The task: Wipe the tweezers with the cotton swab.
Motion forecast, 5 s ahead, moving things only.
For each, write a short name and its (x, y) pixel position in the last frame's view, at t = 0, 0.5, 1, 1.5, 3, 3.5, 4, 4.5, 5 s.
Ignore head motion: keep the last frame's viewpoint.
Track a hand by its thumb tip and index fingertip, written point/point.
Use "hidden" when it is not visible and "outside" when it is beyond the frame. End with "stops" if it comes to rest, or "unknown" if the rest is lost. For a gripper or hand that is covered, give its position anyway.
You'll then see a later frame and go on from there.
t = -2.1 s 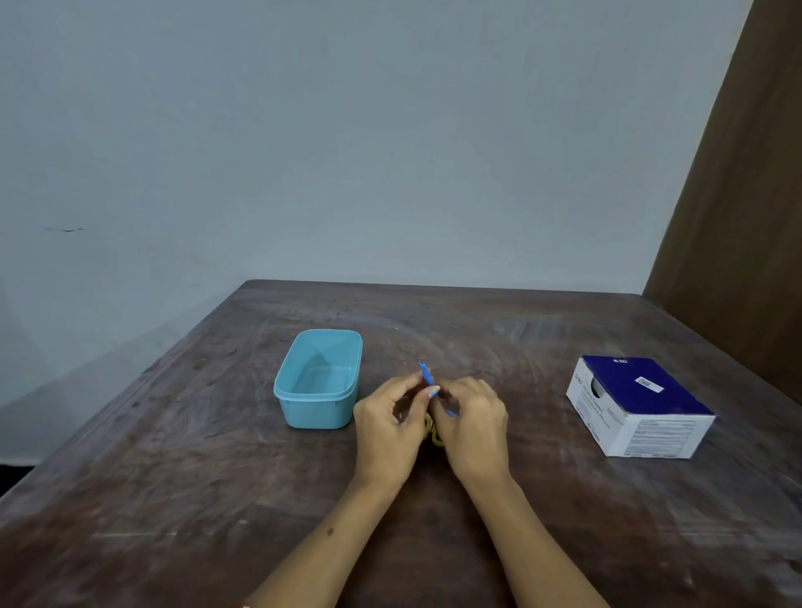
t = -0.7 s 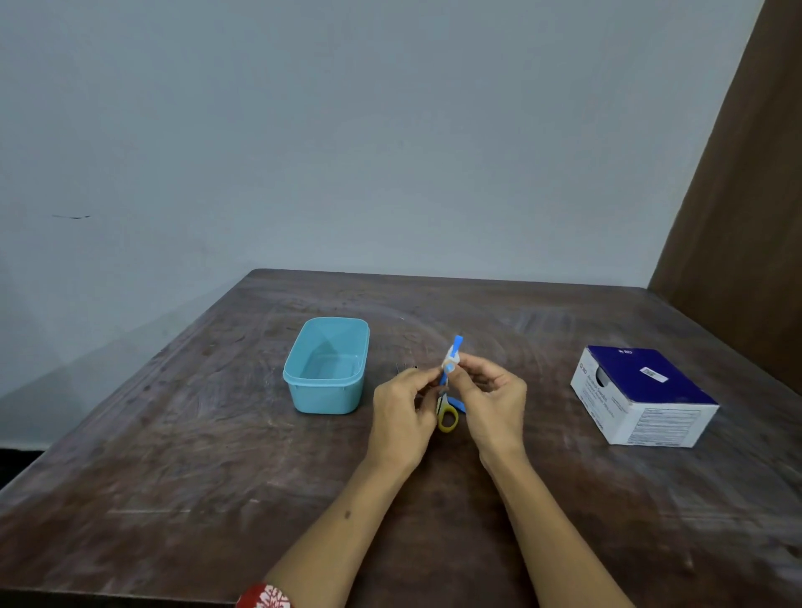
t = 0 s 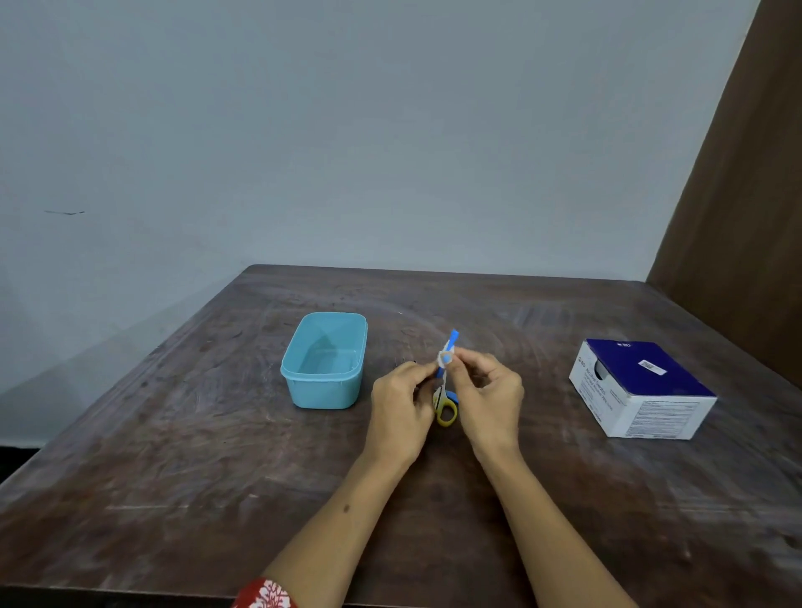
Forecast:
blue tweezers: (446, 355) (444, 354) (453, 357) (453, 356) (456, 359) (450, 357) (456, 361) (463, 360) (451, 352)
small white cotton swab pad: (445, 357) (439, 361) (452, 355) (453, 351) (461, 349) (449, 354) (468, 345) (481, 342) (451, 354)
right hand: (447, 354)/(448, 347) (439, 358)/(441, 353) (455, 350)/(457, 349) (454, 347)/(457, 344) (462, 348)/(463, 342) (452, 348)/(455, 349) (471, 344)/(470, 342) (484, 341)/(482, 340) (451, 352)/(453, 344)

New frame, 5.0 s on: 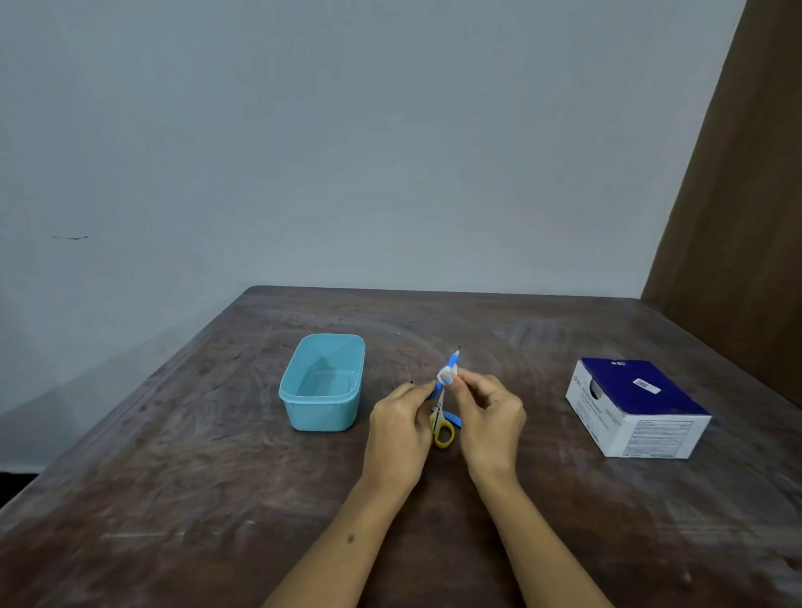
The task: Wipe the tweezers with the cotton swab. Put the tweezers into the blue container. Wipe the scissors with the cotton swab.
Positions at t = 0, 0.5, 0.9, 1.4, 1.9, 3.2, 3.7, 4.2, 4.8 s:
blue tweezers: (447, 374) (447, 375) (443, 370) (432, 365) (332, 339) (326, 384) stops
small yellow-handled scissors: (440, 425) (440, 425) (440, 425) (440, 425) (440, 425) (439, 409) (444, 389) (440, 391) (439, 394)
small white cotton swab pad: (447, 375) (445, 376) (440, 382) (437, 395) (454, 381) (482, 384) (465, 382) (448, 385) (441, 377)
left hand: (426, 401)/(438, 378) (428, 403)/(441, 385) (432, 406)/(444, 381) (422, 400)/(428, 371) (313, 361)/(319, 357) (439, 426)/(433, 412) (439, 392)/(450, 400) (442, 407)/(442, 393) (440, 406)/(440, 393)
right hand: (448, 373)/(450, 366) (447, 376)/(447, 370) (442, 382)/(441, 373) (439, 390)/(439, 389) (459, 383)/(458, 378) (492, 381)/(493, 374) (468, 384)/(470, 372) (454, 389)/(452, 373) (450, 389)/(454, 365)

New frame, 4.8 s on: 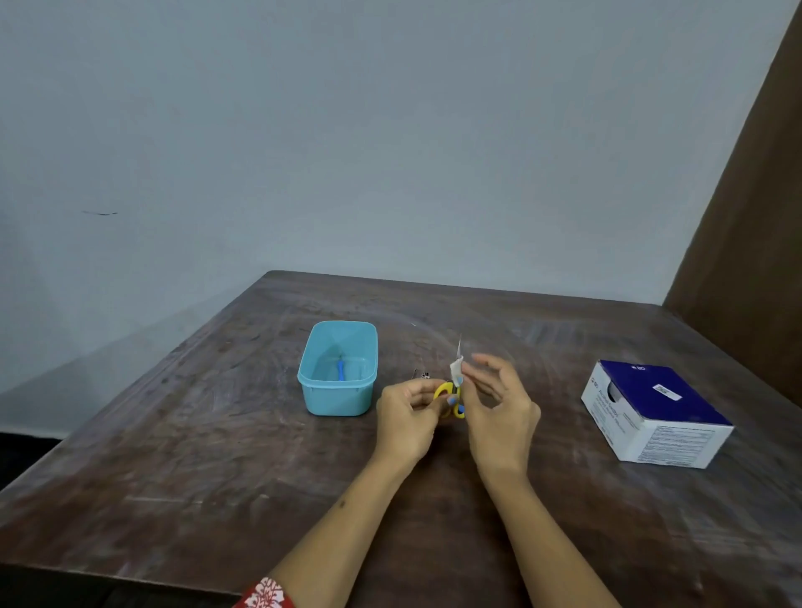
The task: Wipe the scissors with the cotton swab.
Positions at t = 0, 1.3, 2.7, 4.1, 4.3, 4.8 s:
small yellow-handled scissors: (455, 386) (466, 395) (462, 388) (475, 403) (462, 388) (468, 393)
small white cotton swab pad: (457, 370) (469, 370) (462, 374) (480, 366) (461, 373) (468, 368)
left hand: (454, 398)/(455, 385) (466, 409)/(469, 399) (461, 403)/(464, 389) (472, 415)/(474, 402) (463, 405)/(466, 392) (466, 407)/(471, 393)
right hand: (466, 382)/(471, 358) (475, 373)/(476, 362) (472, 374)/(467, 364) (484, 363)/(488, 358) (468, 371)/(471, 362) (469, 370)/(474, 359)

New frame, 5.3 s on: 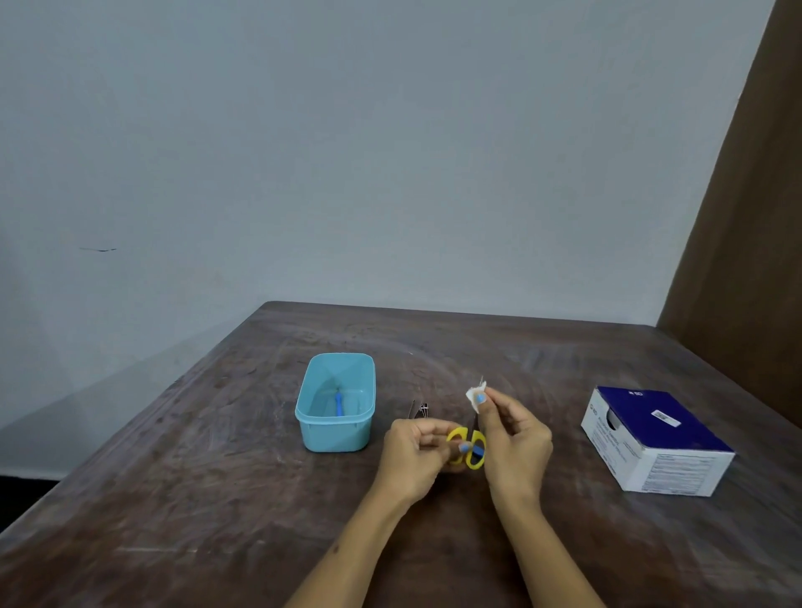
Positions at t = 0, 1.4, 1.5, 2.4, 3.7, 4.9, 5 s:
small yellow-handled scissors: (472, 432) (448, 401) (452, 404) (450, 398) (446, 400) (449, 399) (455, 406)
small white cotton swab pad: (476, 396) (451, 417) (459, 408) (447, 414) (460, 414) (442, 418) (457, 404)
left hand: (469, 446)/(470, 432) (441, 415)/(450, 403) (445, 415)/(456, 404) (442, 415)/(449, 402) (438, 415)/(443, 398) (441, 419)/(449, 402) (447, 421)/(459, 408)
right hand: (479, 395)/(479, 386) (450, 420)/(450, 419) (459, 414)/(457, 404) (451, 416)/(453, 409) (467, 415)/(462, 405) (447, 419)/(449, 425) (458, 413)/(458, 410)

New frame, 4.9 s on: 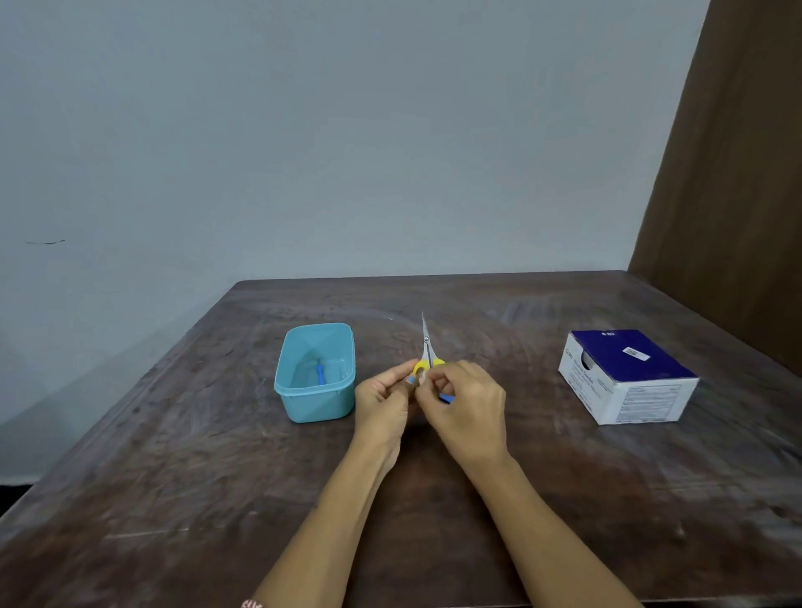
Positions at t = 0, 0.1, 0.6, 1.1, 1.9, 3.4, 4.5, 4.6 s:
small yellow-handled scissors: (429, 357) (435, 363) (448, 382) (454, 391) (433, 373) (439, 378) (436, 369) (429, 364)
small white cotton swab pad: (422, 376) (436, 361) (449, 356) (464, 352) (436, 367) (439, 361) (434, 369) (425, 376)
left hand: (422, 377)/(428, 360) (428, 378)/(438, 365) (447, 398)/(446, 381) (443, 401)/(444, 376) (436, 380)/(451, 367) (433, 391)/(444, 364) (431, 384)/(436, 362) (422, 379)/(425, 355)
right hand: (427, 376)/(430, 382) (438, 370)/(438, 367) (457, 361)/(454, 353) (474, 353)/(470, 350) (445, 368)/(436, 360) (443, 365)/(444, 365) (437, 370)/(438, 373) (429, 377)/(434, 381)

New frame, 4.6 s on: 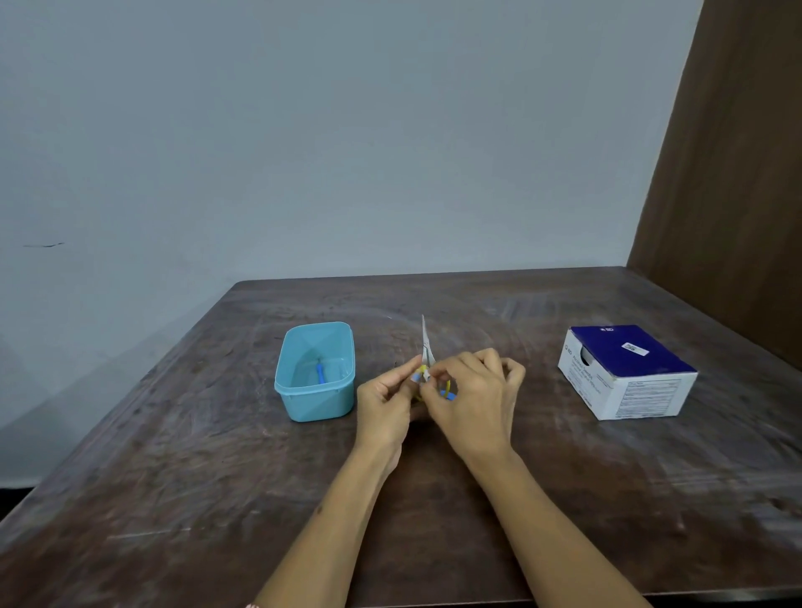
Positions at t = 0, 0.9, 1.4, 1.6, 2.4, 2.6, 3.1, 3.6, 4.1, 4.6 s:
small white cotton swab pad: (425, 374) (419, 386) (431, 369) (423, 380) (427, 370) (420, 381) (433, 371) (438, 366) (432, 372) (417, 401)
right hand: (428, 375)/(433, 379) (425, 382)/(430, 386) (432, 377)/(433, 375) (425, 383)/(431, 384) (431, 374)/(433, 372) (423, 384)/(426, 385) (439, 373)/(435, 366) (451, 370)/(443, 363) (439, 374)/(437, 371) (418, 399)/(424, 399)

